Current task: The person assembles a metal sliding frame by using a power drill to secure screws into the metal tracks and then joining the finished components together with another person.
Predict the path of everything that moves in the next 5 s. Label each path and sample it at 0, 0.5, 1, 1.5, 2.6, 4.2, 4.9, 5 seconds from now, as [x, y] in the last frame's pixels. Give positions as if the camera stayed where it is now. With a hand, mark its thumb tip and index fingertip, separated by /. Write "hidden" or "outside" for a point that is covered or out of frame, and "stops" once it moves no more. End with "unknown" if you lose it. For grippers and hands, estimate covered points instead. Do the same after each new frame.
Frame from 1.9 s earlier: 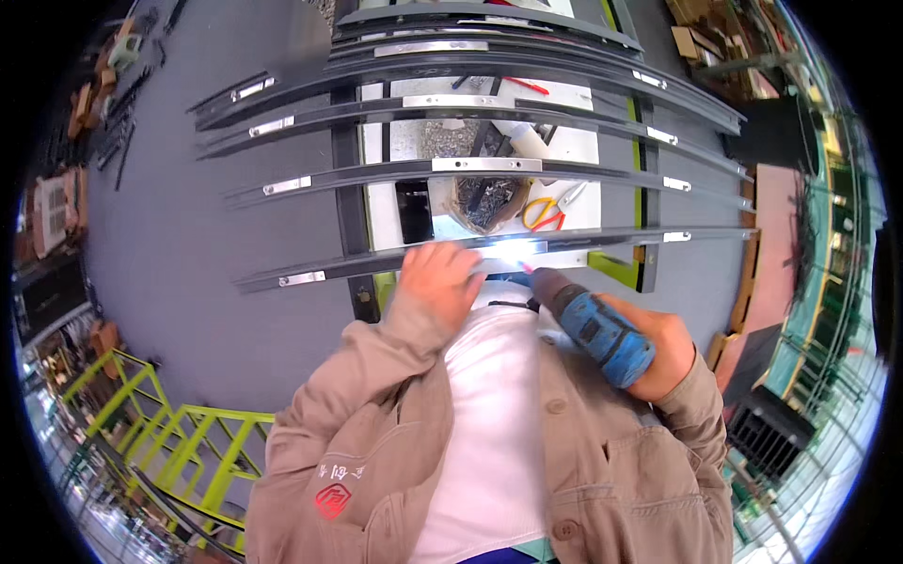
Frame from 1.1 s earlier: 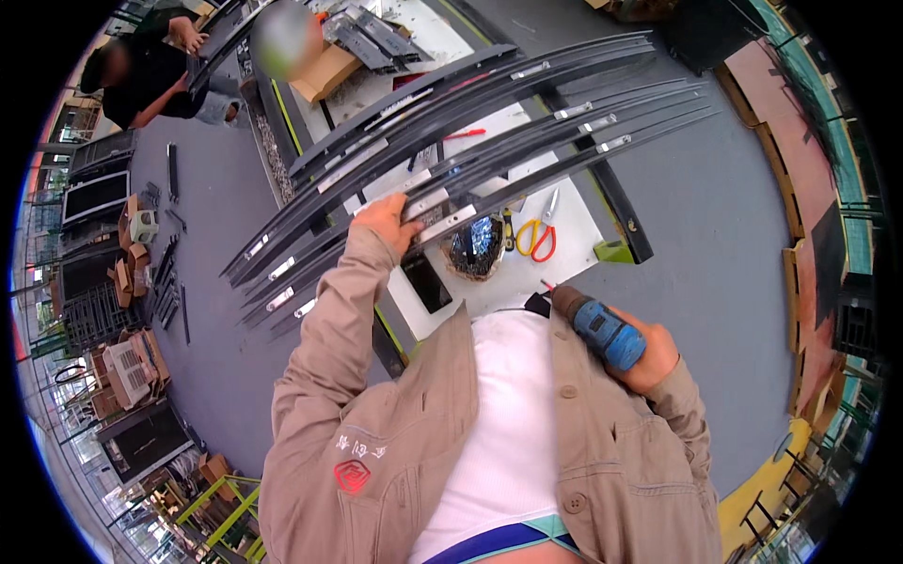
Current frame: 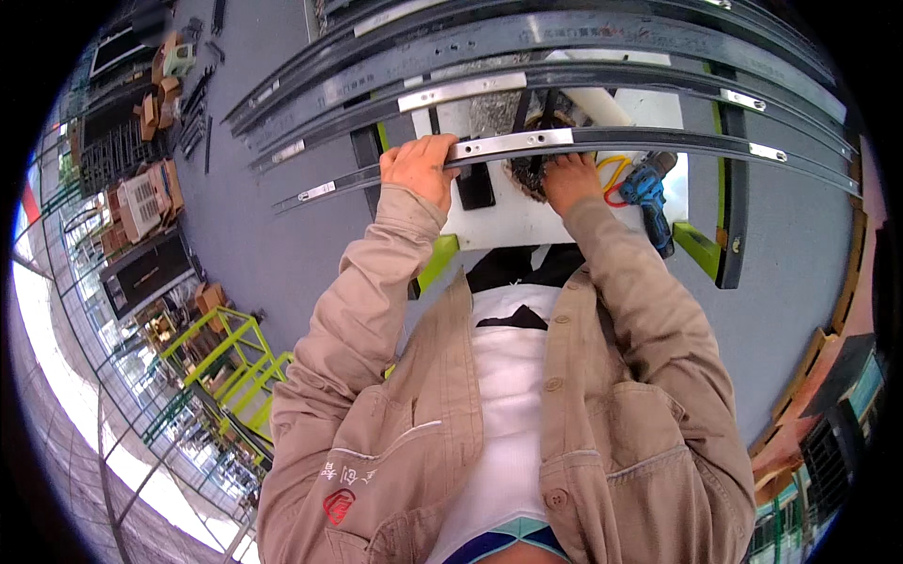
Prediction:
blue cordless drill: [648, 190] [648, 190] [648, 190] [648, 190] [648, 190] [648, 190] [651, 168] [654, 174]
long gray metal rail: [508, 142] [515, 191] [515, 184] [515, 184] [518, 182] [505, 220] [511, 224] [511, 224]
left hand: [451, 171]/[454, 144] [458, 225]/[453, 184] [500, 228]/[516, 232] [503, 241]/[521, 239] [483, 186]/[498, 156] [473, 226]/[501, 205] [475, 278]/[482, 263] [482, 282]/[488, 268]
right hand: [554, 177]/[553, 170] [551, 185]/[554, 181] [544, 200]/[553, 193] [570, 230]/[564, 209] [557, 177]/[542, 154] [566, 222]/[553, 206] [637, 203]/[660, 180] [639, 205]/[660, 183]

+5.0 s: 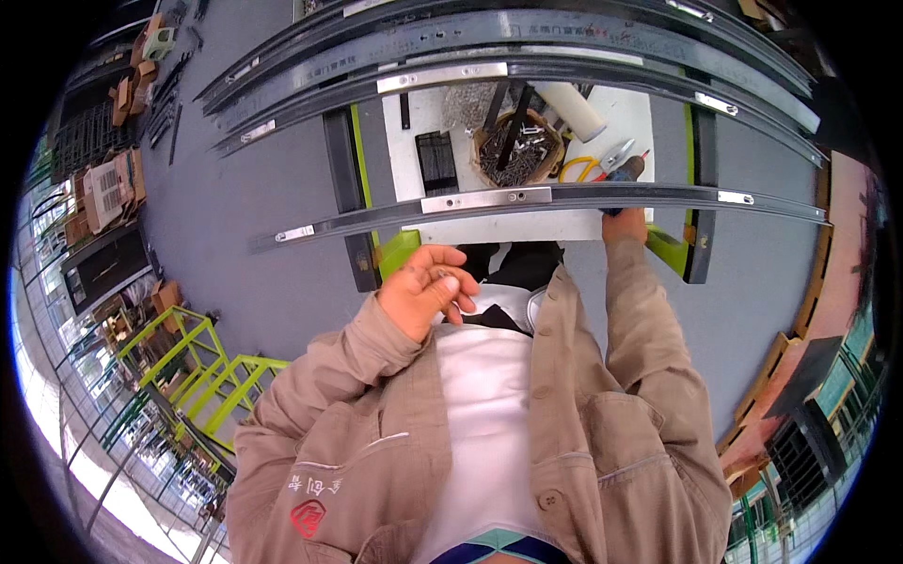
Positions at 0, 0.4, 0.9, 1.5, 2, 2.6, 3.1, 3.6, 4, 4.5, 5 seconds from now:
blue cordless drill: [622, 176] [636, 337] [599, 329] [614, 363] [572, 312] [554, 285] [547, 273] [552, 273] [563, 275] [555, 268] [563, 271]
long gray metal rail: [487, 199] [487, 199] [487, 199] [487, 199] [510, 209] [514, 209] stops
left hand: [452, 273]/[458, 259] [498, 246]/[511, 258] [491, 218]/[499, 210] [468, 188]/[495, 184] [488, 215]/[473, 198] [490, 219]/[472, 216] [493, 220]/[473, 218] [495, 221]/[476, 220] stops
right hand: [606, 206]/[628, 185] [613, 374]/[626, 339] [574, 371]/[590, 313] [577, 388]/[620, 323] [568, 345]/[584, 278] [551, 321]/[569, 253] [545, 310]/[558, 247] [553, 310]/[566, 250] [559, 314]/[574, 250] [554, 306]/[569, 244] [563, 300]/[578, 242]

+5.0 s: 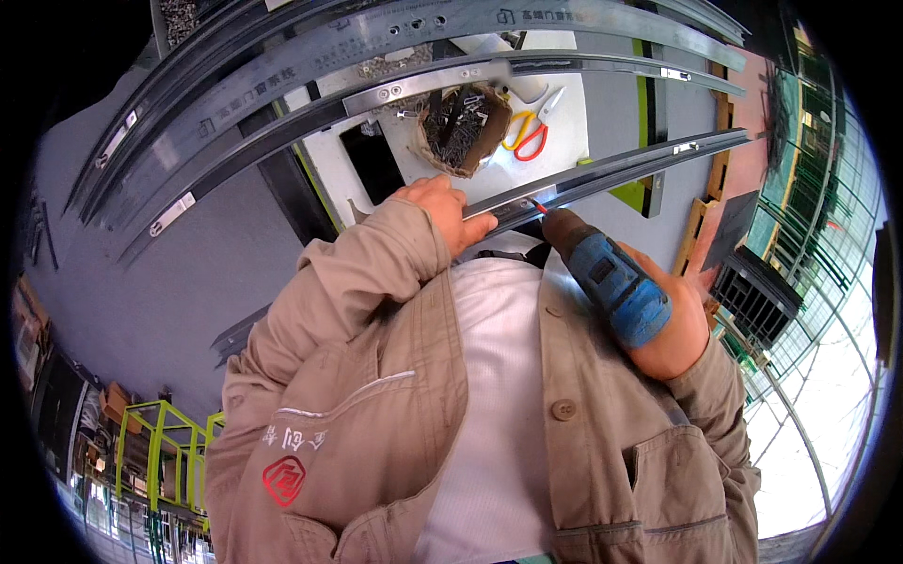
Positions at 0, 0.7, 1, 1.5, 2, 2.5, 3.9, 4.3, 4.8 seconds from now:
blue cordless drill: [610, 279] [580, 377] [581, 382] [603, 311] [587, 275] [569, 270] [565, 320] [557, 317] [565, 312]
long gray metal rail: [508, 206] [487, 213] [487, 213] [487, 213] [472, 206] [472, 202] [483, 212] stops
left hand: [489, 223]/[450, 214] [427, 273]/[437, 269] [443, 296]/[448, 287] [460, 217]/[471, 207] [452, 205]/[468, 189] [450, 201]/[465, 176] [457, 236]/[446, 206] [457, 245]/[447, 209] [456, 246]/[447, 207]
right hand: [612, 301]/[609, 247] [586, 389]/[579, 336] [584, 389]/[574, 340] [605, 318]/[599, 286] [606, 282]/[585, 252] [594, 279]/[584, 246] [594, 308]/[573, 251] [583, 318]/[566, 259] [587, 320]/[566, 260]

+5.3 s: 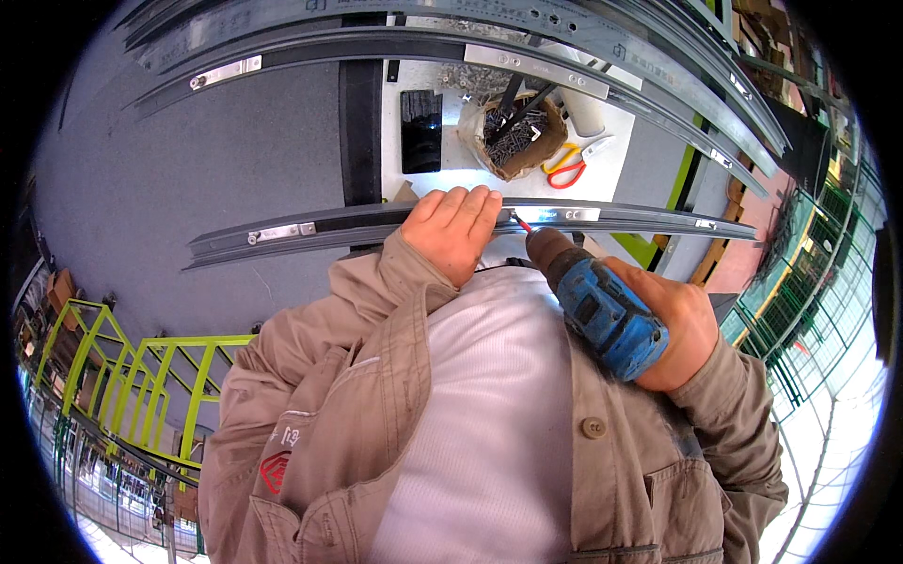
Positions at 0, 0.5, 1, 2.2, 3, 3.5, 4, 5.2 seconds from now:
blue cordless drill: [604, 307] [601, 302] [595, 329] [568, 182] [618, 219] stops
long gray metal rail: [526, 216] [526, 215] [523, 214] [531, 166] [538, 83] [567, 92] stops
short gray metal rail: hidden hidden hidden outside outside outside outside [488, 173]
left hand: [483, 236]/[495, 194] [484, 232]/[496, 192] [488, 223]/[499, 187] [477, 158]/[480, 129] [468, 93]/[468, 74] [417, 135]/[411, 95] unknown
right hand: [607, 329]/[603, 267] [604, 319]/[600, 261] [603, 312]/[598, 251] [560, 195]/[585, 174] [665, 147]/[674, 138] outside outside [575, 304]/[604, 233]

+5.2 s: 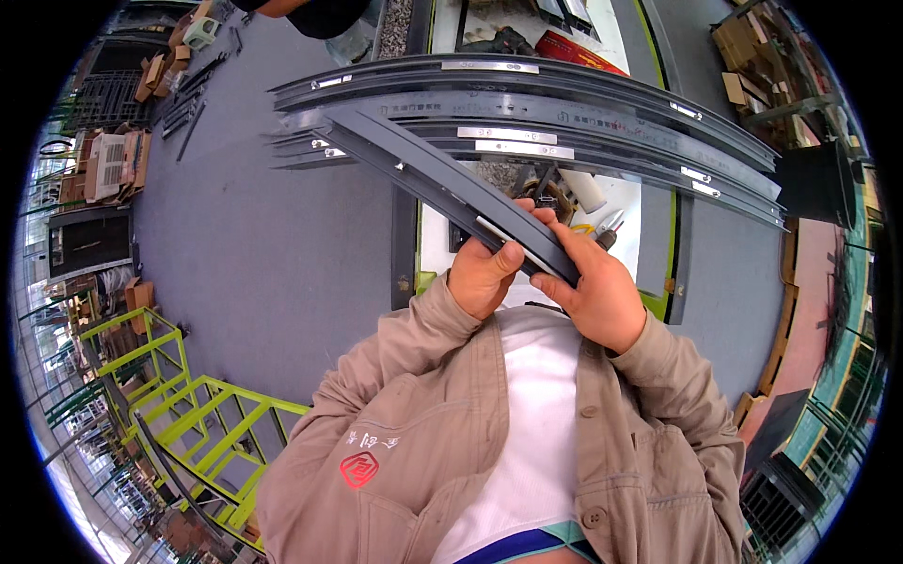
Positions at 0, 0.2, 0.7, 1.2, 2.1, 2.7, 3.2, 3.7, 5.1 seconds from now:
short gray metal rail: [487, 219] [474, 213] [402, 216] [379, 240] [381, 245] [375, 236] [379, 243] [385, 249] [392, 270]
left hand: [514, 245]/[527, 201] [462, 225]/[477, 176] [351, 237]/[371, 159] [360, 256]/[363, 184] [359, 248]/[371, 188] [347, 241]/[361, 179] [365, 254]/[361, 185] [381, 266]/[364, 192] [267, 298]/[266, 188]
right hand: [539, 284]/[551, 223] [543, 280]/[555, 211] [527, 280]/[549, 227] [518, 297]/[533, 245] [519, 301]/[530, 252] [501, 301]/[521, 244] [470, 292]/[490, 234] [481, 292]/[493, 240] [465, 313]/[486, 249]

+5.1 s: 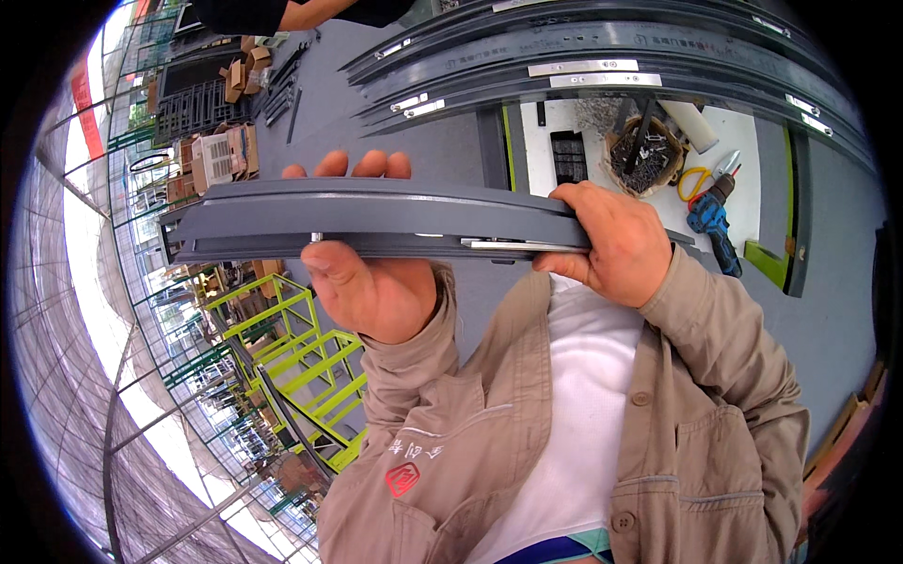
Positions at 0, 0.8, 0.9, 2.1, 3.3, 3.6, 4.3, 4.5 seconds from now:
short gray metal rail: [473, 223] [475, 214] [476, 215] [526, 185] [596, 223] [593, 225] [597, 237] [595, 239]
left hand: [294, 265]/[298, 169] [289, 233]/[297, 158] [290, 232]/[296, 158] [410, 213]/[368, 180] [549, 236]/[553, 211] [549, 238]/[550, 212] [552, 250]/[555, 220] [552, 251]/[554, 221]
right hand: [540, 267]/[559, 194] [538, 259]/[558, 190] [538, 259]/[557, 190] [552, 206]/[576, 223] [651, 236]/[630, 203] [644, 237]/[623, 203] [645, 246]/[623, 214] [644, 247]/[622, 216]

